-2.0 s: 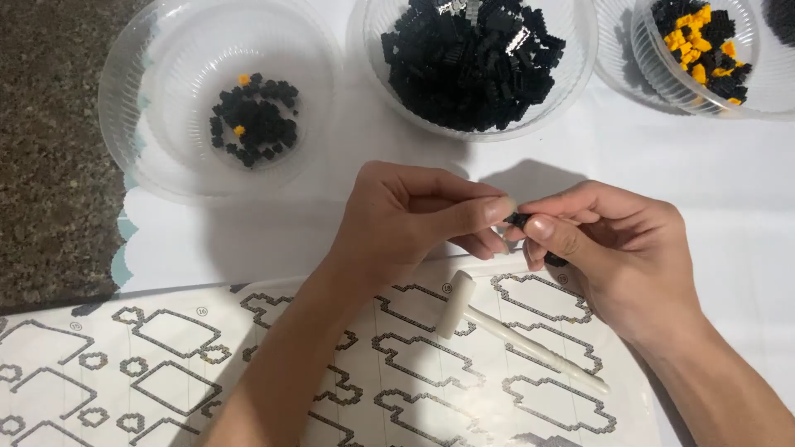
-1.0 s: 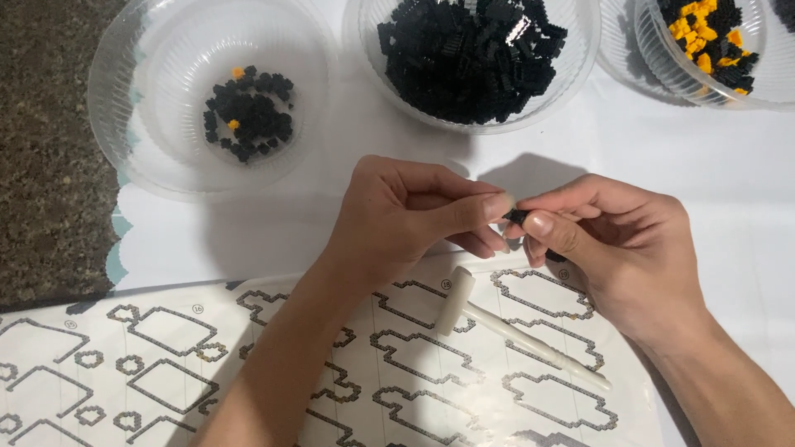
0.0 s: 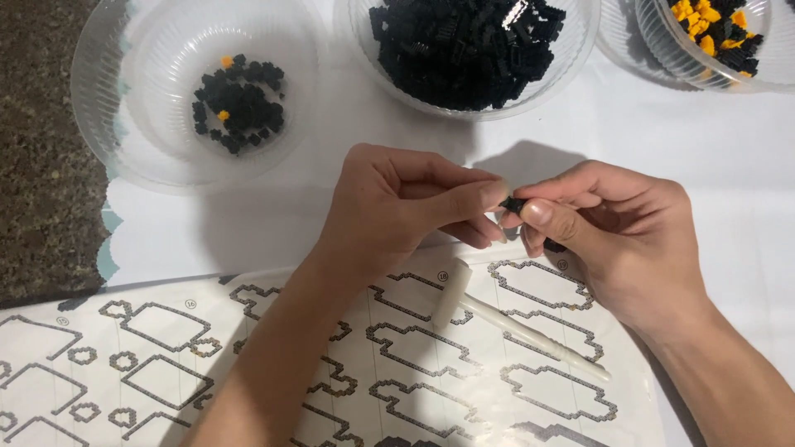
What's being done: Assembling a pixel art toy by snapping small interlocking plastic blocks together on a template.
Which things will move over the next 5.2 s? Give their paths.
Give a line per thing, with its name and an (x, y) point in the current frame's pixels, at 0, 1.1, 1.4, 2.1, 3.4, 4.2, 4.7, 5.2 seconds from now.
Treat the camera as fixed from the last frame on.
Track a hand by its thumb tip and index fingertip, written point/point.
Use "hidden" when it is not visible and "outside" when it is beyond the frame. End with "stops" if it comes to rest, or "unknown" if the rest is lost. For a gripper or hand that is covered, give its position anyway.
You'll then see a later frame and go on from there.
left hand: (497, 197)/(500, 188) (498, 197)/(501, 187) (497, 197)/(501, 187) (498, 198)/(498, 187) (493, 204)/(498, 185) (495, 196)/(497, 162) (495, 204)/(499, 162) (496, 205)/(503, 170)

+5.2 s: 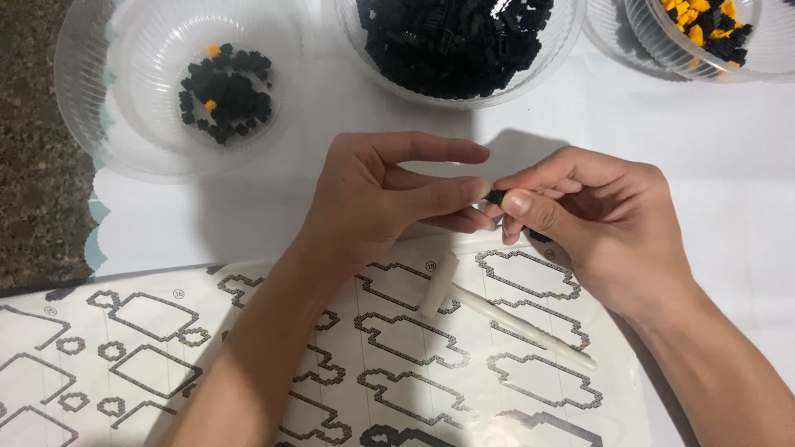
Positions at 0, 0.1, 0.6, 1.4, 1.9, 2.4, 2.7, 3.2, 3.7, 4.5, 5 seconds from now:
black interlocking block strip: (484, 195) (483, 196) (483, 195) (484, 197) (481, 179) (481, 180) (482, 172) (480, 169) (477, 177) (492, 178) (491, 185)
small black block: (497, 196) (496, 197) (494, 196) (492, 197) (521, 185) (515, 183) (511, 184) (514, 188) (517, 191) (498, 195) (514, 184)
left hand: (479, 193)/(488, 159) (478, 194)/(487, 160) (479, 193)/(486, 161) (481, 192)/(483, 159) (470, 176)/(475, 160) (482, 176)/(485, 153) (473, 175)/(474, 149) (486, 181)/(488, 149) (493, 193)/(496, 163) (481, 191)/(494, 180) (479, 193)/(498, 181)
right hand: (506, 201)/(500, 197) (506, 201)/(498, 198) (503, 200)/(498, 203) (500, 201)/(496, 201) (535, 190)/(528, 179) (519, 203)/(512, 177) (518, 202)/(511, 176) (520, 211)/(516, 184) (526, 205)/(514, 187) (496, 207)/(504, 202) (529, 190)/(514, 189)

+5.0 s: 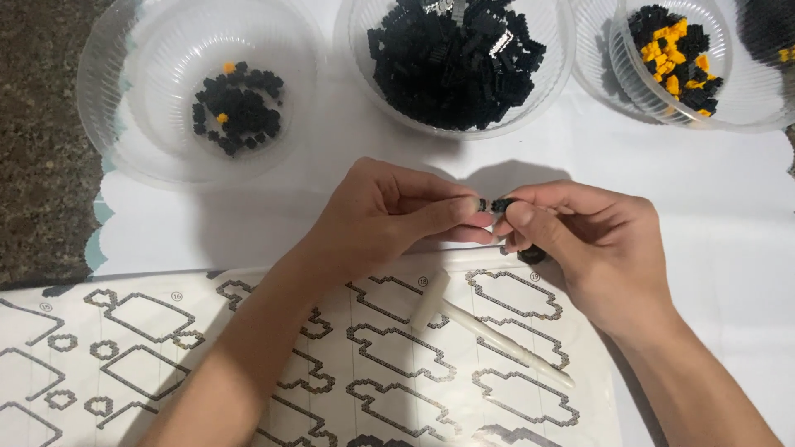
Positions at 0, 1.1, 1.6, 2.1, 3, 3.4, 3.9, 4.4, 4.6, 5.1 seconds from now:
black interlocking block strip: (481, 205) (482, 206) (482, 206) (480, 206) (476, 204) (485, 207) (493, 215) (488, 221) (496, 214) (483, 210)
left hand: (470, 211)/(487, 202) (474, 216)/(488, 208) (471, 214)/(485, 207) (468, 215)/(483, 207) (475, 221)/(482, 207) (471, 213)/(485, 198) (479, 226)/(484, 212) (475, 229)/(480, 218) (479, 224)/(493, 211) (472, 192)/(492, 222)
right hand: (515, 211)/(502, 209) (506, 209)/(494, 216) (503, 208)/(497, 216) (502, 209)/(495, 211) (497, 216)/(493, 211) (504, 214)/(502, 208) (500, 230)/(497, 203) (491, 239)/(496, 218) (500, 229)/(501, 207) (513, 215)/(503, 228)

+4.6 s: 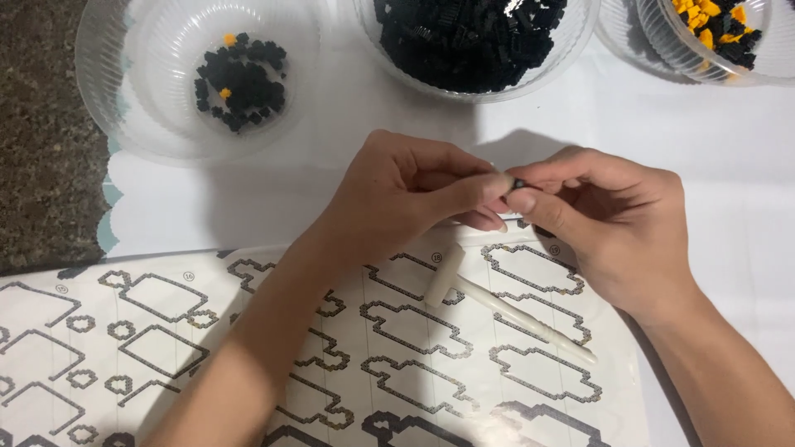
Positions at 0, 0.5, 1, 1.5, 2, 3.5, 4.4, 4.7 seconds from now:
black interlocking block strip: (514, 184) (501, 179) (501, 179) (506, 188) (485, 179) (473, 150) stops
small black block: hidden hidden hidden hidden hidden (549, 180) (513, 170) (516, 170)
left hand: (497, 193)/(511, 180) (490, 157)/(511, 192) (491, 159)/(510, 194) (492, 176)/(508, 195) (491, 195)/(508, 190) (479, 165)/(497, 151) (482, 159)/(486, 140) (479, 158)/(486, 147)
right hand: (519, 200)/(519, 177) (533, 185)/(522, 199) (534, 189)/(520, 187) (520, 204)/(523, 183) (520, 215)/(522, 186) (572, 194)/(561, 176) (529, 186)/(529, 173) (527, 185)/(531, 178)

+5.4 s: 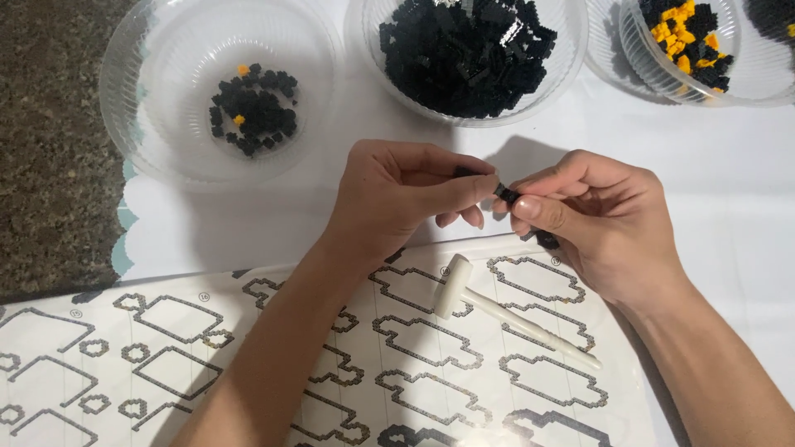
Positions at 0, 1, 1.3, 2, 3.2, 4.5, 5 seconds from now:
small black block: (509, 196) (506, 195) (504, 196) (501, 199) (500, 202) (527, 192) (529, 199)
left hand: (491, 186)/(492, 177) (490, 189)/(491, 180) (490, 189)/(491, 180) (485, 191)/(486, 179) (484, 196)/(489, 184) (499, 193)/(502, 172) (497, 201)/(502, 179)
right hand: (521, 209)/(525, 202) (516, 206)/(523, 200) (514, 204)/(520, 199) (507, 207)/(513, 205) (506, 211)/(510, 204) (524, 203)/(527, 185) (515, 210)/(520, 190)

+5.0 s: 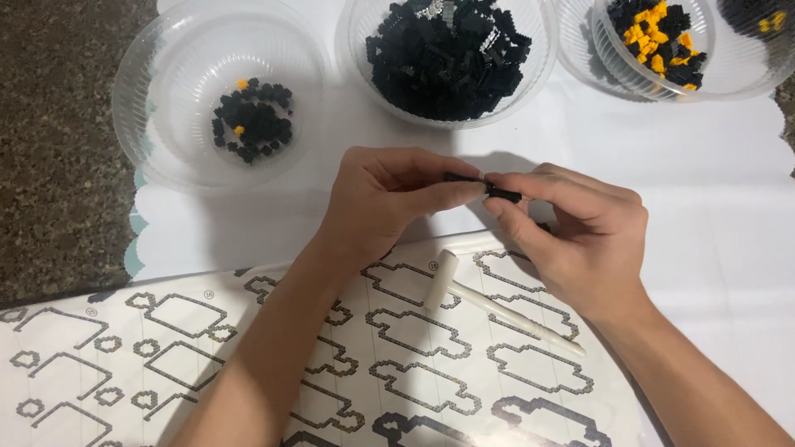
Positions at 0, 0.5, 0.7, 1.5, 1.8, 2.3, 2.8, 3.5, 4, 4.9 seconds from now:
black interlocking block strip: (466, 179) (466, 178) (480, 172) (484, 186) (485, 187) (486, 190) (487, 187) stops
small black block: (504, 194) (506, 191) (518, 184) (520, 193) (521, 195) (521, 196) (521, 194) hidden hidden hidden
left hand: (472, 195)/(476, 175) (474, 193)/(478, 173) (470, 191)/(471, 153) (473, 196)/(479, 171) (471, 196)/(480, 172) (472, 197)/(477, 174) (467, 191)/(477, 175) (464, 157)/(471, 194) (461, 164)/(477, 193) (467, 172)/(477, 178)
right hand: (491, 204)/(496, 185) (494, 202)/(498, 183) (505, 189)/(509, 174) (496, 198)/(509, 179) (496, 198)/(510, 182) (495, 201)/(508, 186) (493, 199)/(508, 182) (508, 193)/(508, 186) (529, 180)/(517, 209) (501, 194)/(504, 180)

